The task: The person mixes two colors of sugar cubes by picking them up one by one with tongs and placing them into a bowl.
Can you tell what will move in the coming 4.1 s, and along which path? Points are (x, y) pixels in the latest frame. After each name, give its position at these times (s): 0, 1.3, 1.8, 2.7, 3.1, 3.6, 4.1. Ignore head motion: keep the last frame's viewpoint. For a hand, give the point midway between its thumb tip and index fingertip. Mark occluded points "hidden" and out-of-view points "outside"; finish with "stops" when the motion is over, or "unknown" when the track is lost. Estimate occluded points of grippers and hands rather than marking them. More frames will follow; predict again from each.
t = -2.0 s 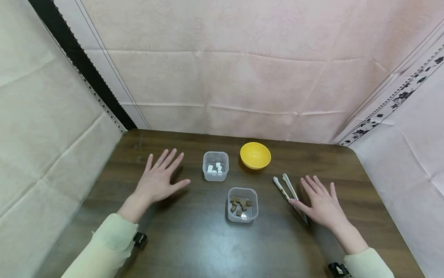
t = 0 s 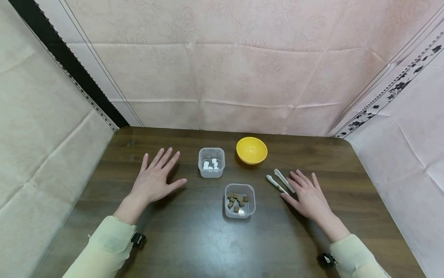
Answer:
white-tipped tongs: (283, 188) (282, 187) (281, 184) (281, 182) (281, 179) (282, 174) (283, 172)
right hand: (283, 187) (283, 189) (281, 187) (280, 184) (282, 183) (281, 178) (281, 177)

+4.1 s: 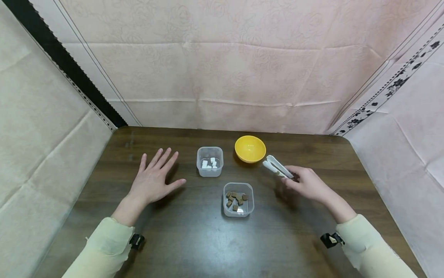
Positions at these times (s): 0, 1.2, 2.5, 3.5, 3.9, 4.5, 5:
white-tipped tongs: (282, 171) (282, 162) (267, 153) (257, 150) (247, 149) (237, 151) (228, 151)
right hand: (280, 176) (281, 168) (263, 158) (253, 156) (245, 155) (236, 156) (230, 156)

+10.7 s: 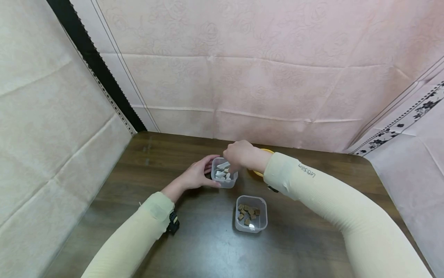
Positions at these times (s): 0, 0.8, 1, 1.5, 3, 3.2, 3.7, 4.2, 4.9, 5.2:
white-tipped tongs: (225, 168) (225, 168) (224, 168) (224, 168) (223, 170) (223, 169) (228, 167) (237, 160) (256, 155) (266, 153)
white sugar cube: hidden hidden hidden hidden hidden hidden (220, 171) (224, 167) (239, 159) (248, 157)
right hand: (229, 167) (228, 166) (227, 166) (228, 165) (227, 167) (227, 167) (233, 168) (240, 165) (257, 159) (268, 158)

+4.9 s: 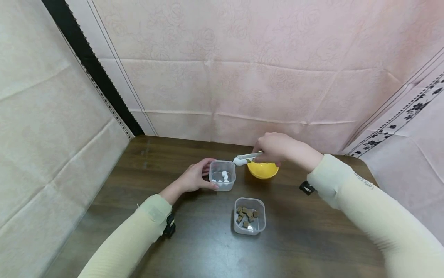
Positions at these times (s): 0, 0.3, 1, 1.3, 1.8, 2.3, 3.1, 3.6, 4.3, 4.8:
white-tipped tongs: (253, 157) (263, 154) (274, 157) (270, 159) (266, 160) (266, 161) (270, 157) (258, 162) (242, 164) (234, 168)
white sugar cube: (237, 161) (245, 159) (258, 160) (257, 162) (254, 164) (255, 166) (257, 168) hidden hidden hidden
right hand: (254, 161) (265, 160) (273, 162) (270, 164) (266, 164) (267, 165) (270, 162) (261, 166) (246, 169) (238, 170)

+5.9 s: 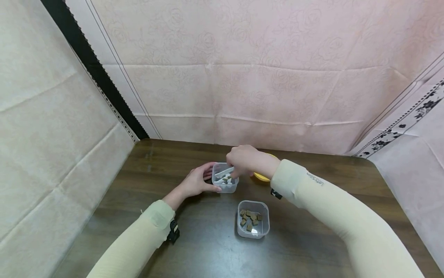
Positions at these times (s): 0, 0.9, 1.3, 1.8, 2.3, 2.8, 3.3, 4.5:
white-tipped tongs: (228, 174) (225, 175) (223, 177) (223, 176) (228, 172) (237, 167) (253, 162) (282, 160)
white sugar cube: hidden hidden hidden (218, 183) (218, 179) (224, 173) (238, 168) (269, 165)
right hand: (231, 174) (229, 176) (227, 174) (228, 175) (234, 174) (243, 170) (259, 165) (288, 164)

